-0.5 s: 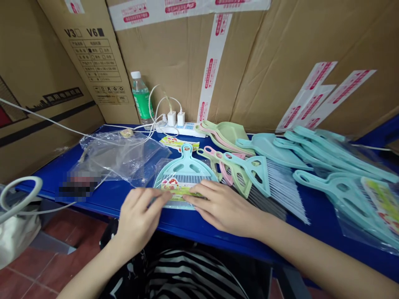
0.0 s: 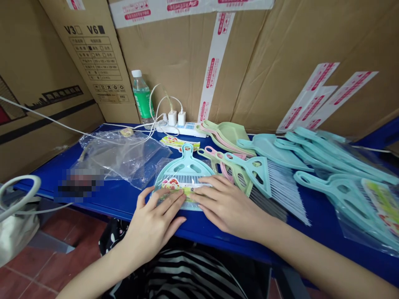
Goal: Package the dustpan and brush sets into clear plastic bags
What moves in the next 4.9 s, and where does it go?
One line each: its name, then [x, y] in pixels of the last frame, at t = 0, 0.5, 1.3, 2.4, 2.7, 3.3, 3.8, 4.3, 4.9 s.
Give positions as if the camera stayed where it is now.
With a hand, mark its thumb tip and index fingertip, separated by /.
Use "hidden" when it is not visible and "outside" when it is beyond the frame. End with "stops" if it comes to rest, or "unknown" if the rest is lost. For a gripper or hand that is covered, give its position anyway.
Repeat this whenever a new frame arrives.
left hand: [184, 214]/[186, 197] [163, 205]/[170, 193] [159, 203]/[170, 193] [184, 203]/[190, 195] [190, 205]/[190, 194] [177, 199]/[181, 195] [162, 195]/[168, 194] [156, 193]/[158, 196] [163, 188]/[158, 196]
right hand: [199, 203]/[189, 199] [204, 201]/[198, 201] [216, 198]/[219, 210] [199, 205]/[194, 199] [199, 206]/[193, 198] [204, 201]/[197, 200] [211, 196]/[215, 205] [216, 193]/[227, 208] [213, 187]/[220, 199]

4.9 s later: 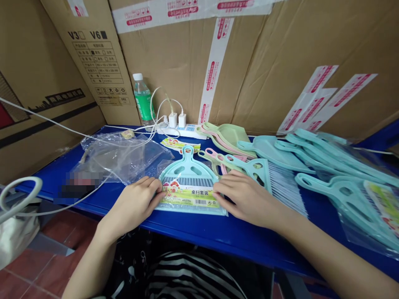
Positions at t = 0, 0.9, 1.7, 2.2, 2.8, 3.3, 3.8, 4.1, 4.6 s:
left hand: [164, 190]/[158, 198] [178, 213]/[185, 206] [182, 206]/[188, 198] [170, 199]/[175, 200] [168, 191]/[160, 203] [167, 191]/[162, 202] [159, 180]/[161, 179] [160, 181]/[164, 175] [151, 179]/[160, 177]
right hand: [214, 190]/[221, 202] [217, 182]/[221, 193] [204, 205]/[199, 203] [212, 199]/[221, 211] [214, 198]/[224, 210] [211, 194]/[219, 206] [213, 197]/[203, 185] [215, 200]/[203, 180] [211, 197]/[202, 177]

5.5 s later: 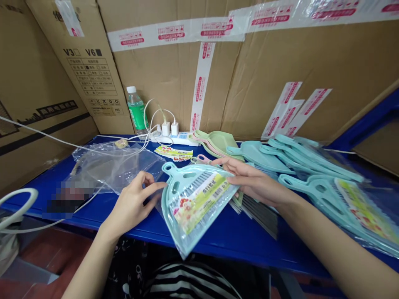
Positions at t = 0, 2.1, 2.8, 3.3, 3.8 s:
bagged light blue dustpan and brush set: [196, 198] hidden [361, 203] [381, 207] [381, 207]
left hand: [156, 191]/[167, 186] [183, 216]/[195, 209] [183, 215]/[195, 210] [184, 216]/[197, 212] [202, 209]/[207, 212]

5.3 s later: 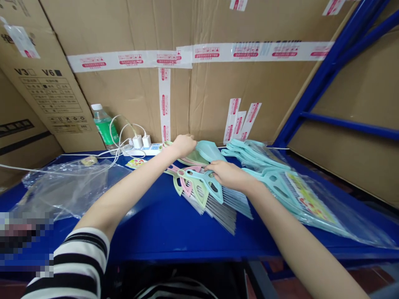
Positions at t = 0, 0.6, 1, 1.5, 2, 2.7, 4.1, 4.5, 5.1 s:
light blue dustpan: [208, 151] [168, 154] [146, 183] [139, 203] [141, 209] stops
left hand: [193, 149]/[191, 148] [139, 159]/[142, 152] [117, 176]/[124, 172] [110, 193]/[123, 185] [169, 178]/[175, 172] [178, 179]/[179, 178] [189, 177]/[189, 177] [192, 177]/[191, 176] [184, 179]/[181, 174]
right hand: [216, 173]/[202, 173] [214, 172]/[206, 174] [210, 169]/[203, 171] [209, 169]/[203, 170] [211, 164]/[205, 167] [213, 161]/[205, 164] [207, 166]/[194, 171] [207, 167]/[192, 172] [205, 171]/[195, 175]

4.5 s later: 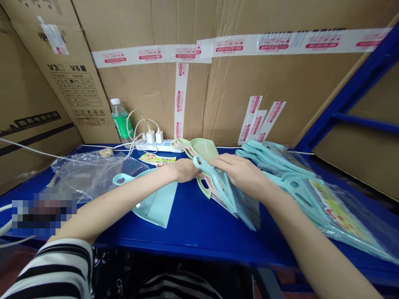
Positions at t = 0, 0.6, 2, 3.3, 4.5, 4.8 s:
light blue dustpan: [156, 202] [156, 202] [155, 199] [157, 214] stops
light blue hand brush: [226, 188] [224, 186] [221, 189] [170, 207] [162, 204] [161, 204]
left hand: [205, 175]/[203, 174] [196, 176]/[193, 171] [145, 178]/[144, 181] [153, 187]/[145, 190] stops
right hand: [222, 165]/[206, 169] [219, 170]/[208, 173] [220, 168]/[206, 172] [164, 193]/[162, 183] [157, 212]/[158, 180] [155, 214]/[156, 180]

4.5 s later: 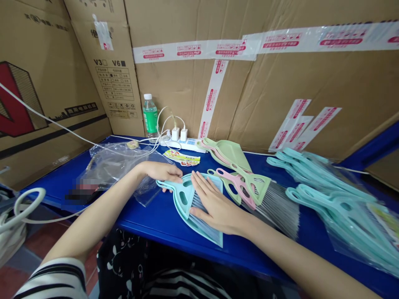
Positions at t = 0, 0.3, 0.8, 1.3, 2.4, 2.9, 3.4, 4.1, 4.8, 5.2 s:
left hand: [187, 185]/[176, 186] [187, 185]/[176, 186] [187, 186]/[177, 187] [188, 187]/[175, 187] [187, 187]/[175, 187] [187, 187]/[176, 187] [179, 189]/[168, 188] stops
right hand: [187, 208]/[186, 176] [185, 209]/[184, 176] [191, 203]/[192, 181] [196, 190]/[196, 198] [194, 194]/[196, 201] [195, 194]/[195, 198] [192, 202]/[188, 183] [190, 207]/[187, 180] [195, 200]/[196, 190] [202, 192]/[203, 195]

